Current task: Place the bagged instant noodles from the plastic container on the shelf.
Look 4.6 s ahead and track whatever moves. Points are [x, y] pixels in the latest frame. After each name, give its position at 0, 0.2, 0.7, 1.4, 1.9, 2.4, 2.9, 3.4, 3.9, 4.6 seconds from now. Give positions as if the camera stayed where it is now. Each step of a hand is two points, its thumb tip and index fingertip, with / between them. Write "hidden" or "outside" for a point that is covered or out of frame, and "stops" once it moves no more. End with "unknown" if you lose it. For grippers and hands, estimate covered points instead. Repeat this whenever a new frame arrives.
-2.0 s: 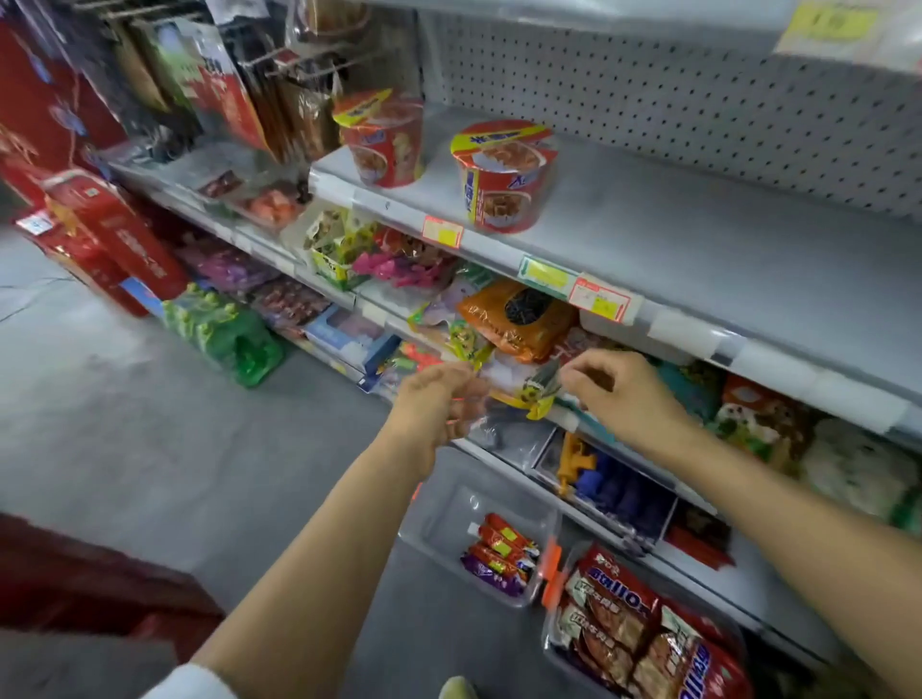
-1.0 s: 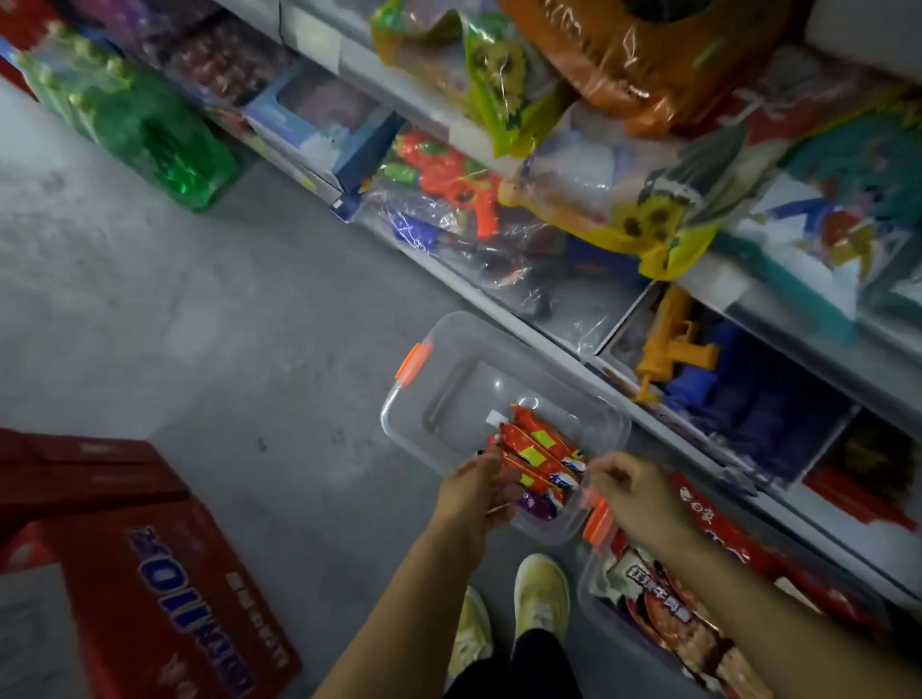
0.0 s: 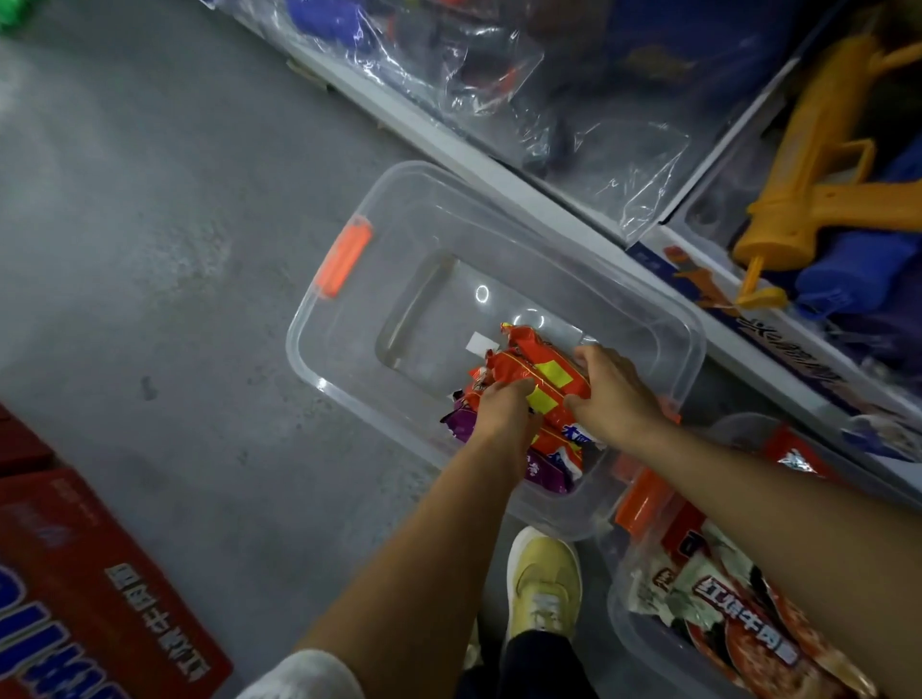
red and yellow noodle bag: [539, 396] [535, 374] [533, 360] [633, 391] hidden hidden hidden hidden hidden hidden
red and yellow noodle bag: [552, 366] [553, 354] [548, 332] [713, 4] hidden hidden hidden hidden hidden hidden
left hand: [530, 384]/[537, 385] [514, 358]/[533, 366] [477, 343]/[506, 357] [436, 208]/[381, 284] unknown
right hand: [564, 396]/[574, 349] [536, 402]/[563, 345] [537, 387]/[572, 339] [771, 332]/[752, 284] unknown

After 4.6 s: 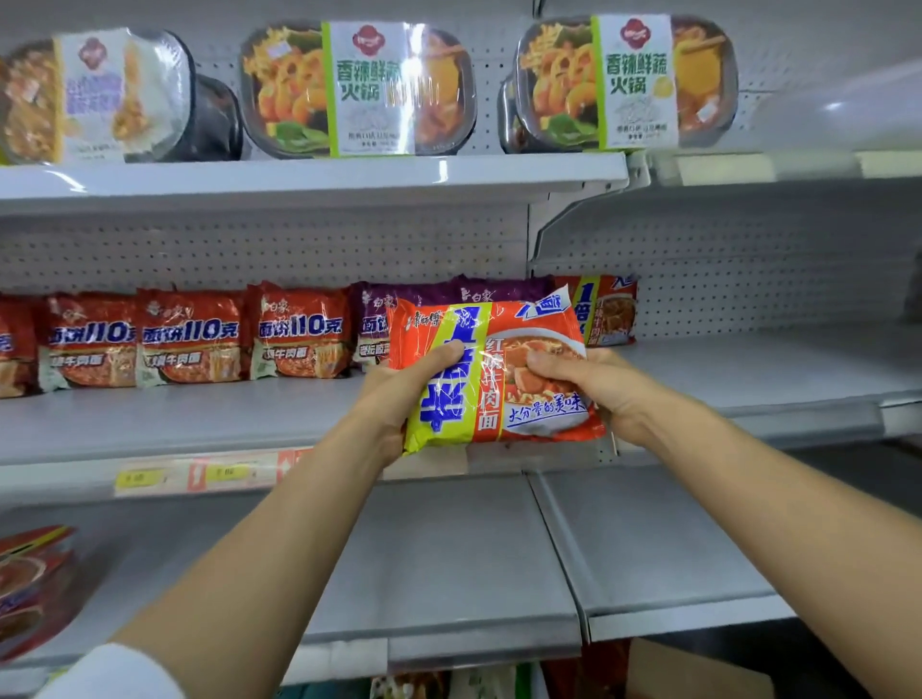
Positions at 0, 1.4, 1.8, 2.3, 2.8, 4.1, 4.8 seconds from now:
red and yellow noodle bag: [493, 372] [625, 308] [611, 313] [599, 315] [599, 310] hidden hidden
red and yellow noodle bag: hidden [513, 330] [511, 330] [509, 332] [511, 330] [610, 317] [610, 316]
left hand: [469, 353]/[452, 362] [504, 335]/[483, 328] [499, 331]/[479, 320] [497, 332]/[477, 320] [497, 331]/[480, 321] [585, 324]/[558, 303] [585, 335]/[574, 304]
right hand: [525, 365]/[524, 362] [641, 306]/[642, 304] [623, 312]/[628, 309] [610, 311]/[624, 306] [600, 279]/[614, 282] [630, 329]/[642, 324] [623, 328]/[658, 318]

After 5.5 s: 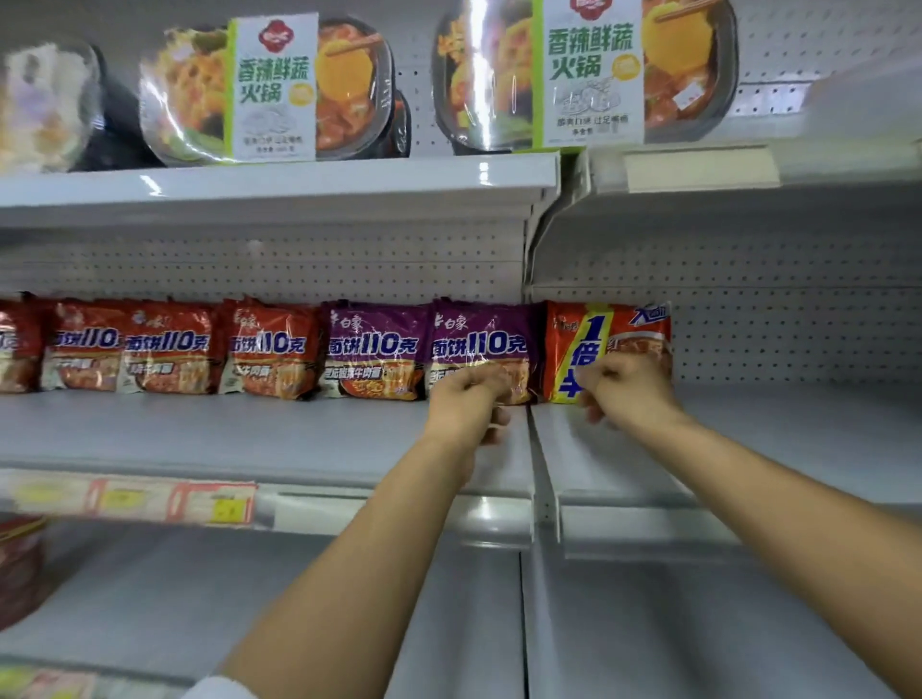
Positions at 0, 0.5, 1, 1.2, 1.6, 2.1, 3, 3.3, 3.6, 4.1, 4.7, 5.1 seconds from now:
left hand: [504, 382]/[510, 376] [233, 533]/[242, 527] outside outside outside outside outside outside outside outside outside outside
right hand: [580, 370]/[577, 384] [360, 525]/[347, 548] outside outside outside outside outside outside outside outside outside outside

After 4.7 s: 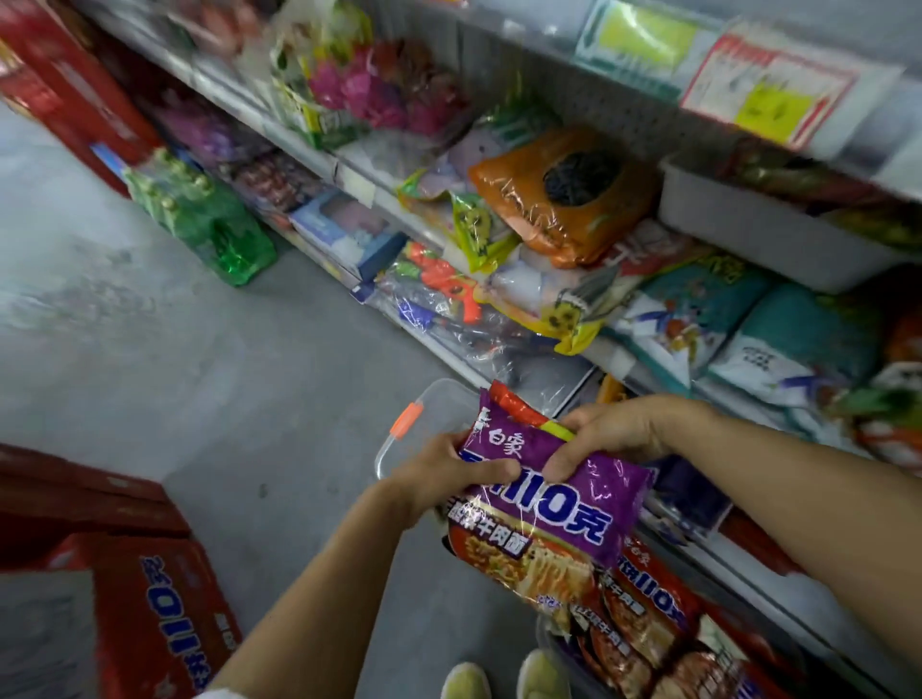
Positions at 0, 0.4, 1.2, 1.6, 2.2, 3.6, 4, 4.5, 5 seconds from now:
red and yellow noodle bag: [526, 411] [472, 370] hidden hidden hidden hidden hidden hidden hidden
left hand: [519, 473]/[506, 456] [511, 474]/[480, 464] unknown
right hand: [551, 490]/[536, 477] [652, 336]/[624, 383] unknown

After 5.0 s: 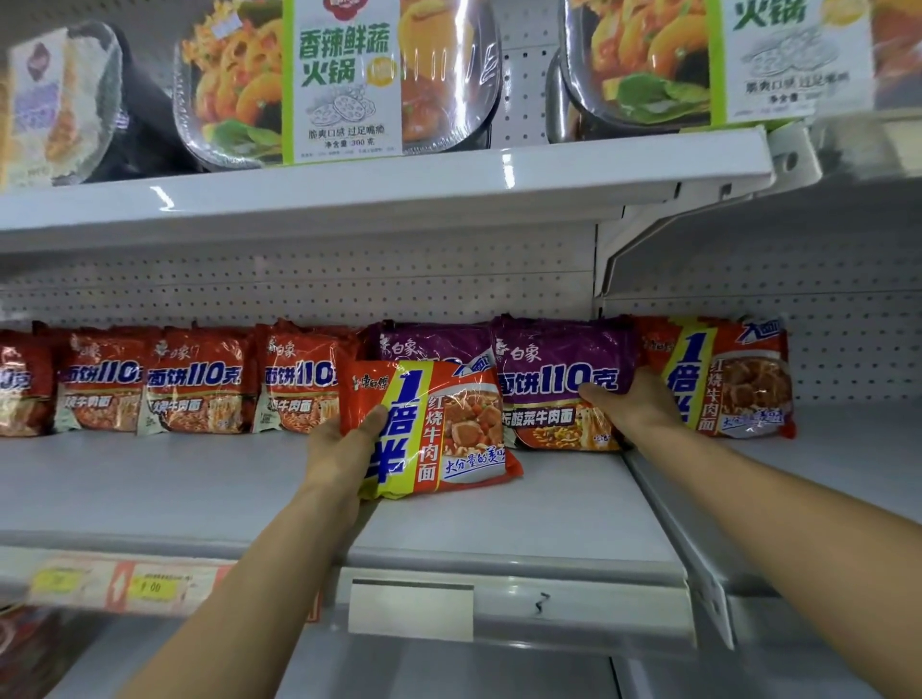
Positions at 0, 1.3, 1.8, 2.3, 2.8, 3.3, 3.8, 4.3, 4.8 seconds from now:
red and yellow noodle bag: [429, 427] [708, 386] [693, 383] [699, 383] [703, 375] stops
left hand: [389, 404]/[378, 409] [701, 398]/[670, 379] [716, 405]/[672, 383] [724, 429]/[680, 409] [706, 466]/[701, 439] outside/[596, 689] outside outside outside
right hand: [578, 384]/[617, 376] [778, 409]/[784, 392] [756, 400]/[783, 398] [768, 399]/[806, 397] [815, 448]/[826, 424] outside outside outside outside

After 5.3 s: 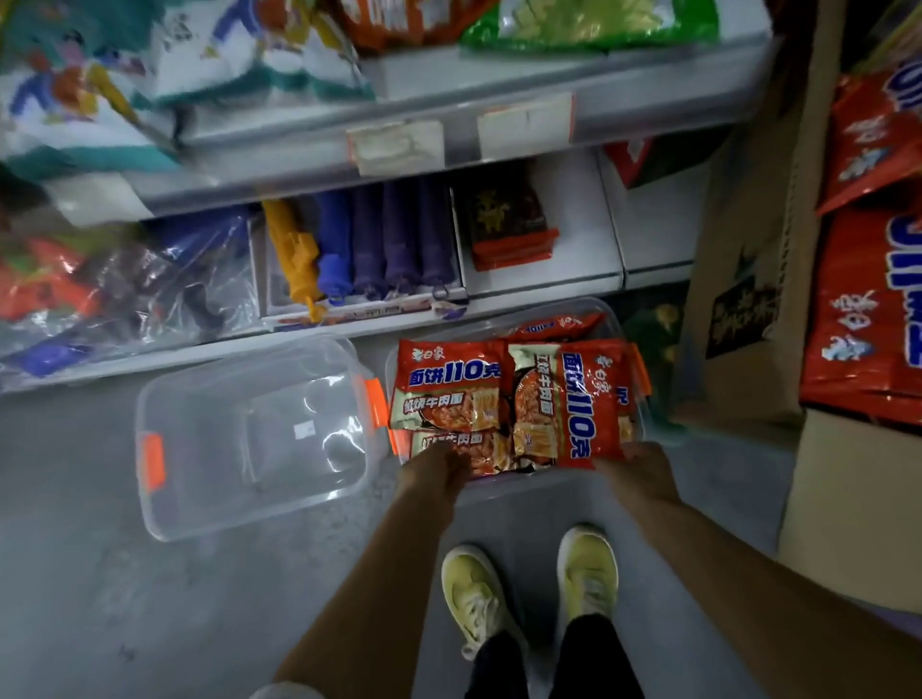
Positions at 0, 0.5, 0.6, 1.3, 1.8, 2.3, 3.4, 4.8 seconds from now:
red 110g noodle bag: [448, 386] [448, 386] [448, 388] [441, 385] [354, 338] [82, 143] hidden hidden
red 110g noodle bag: [569, 402] [565, 405] [568, 406] [566, 411] [493, 371] hidden hidden hidden
left hand: [460, 451]/[459, 452] [458, 392]/[442, 415] [459, 385]/[439, 418] [452, 400]/[435, 400] [351, 360]/[351, 350] unknown
right hand: [587, 462]/[597, 466] [565, 423]/[598, 400] [562, 421]/[593, 401] [564, 430]/[585, 409] [526, 389]/[533, 361] unknown

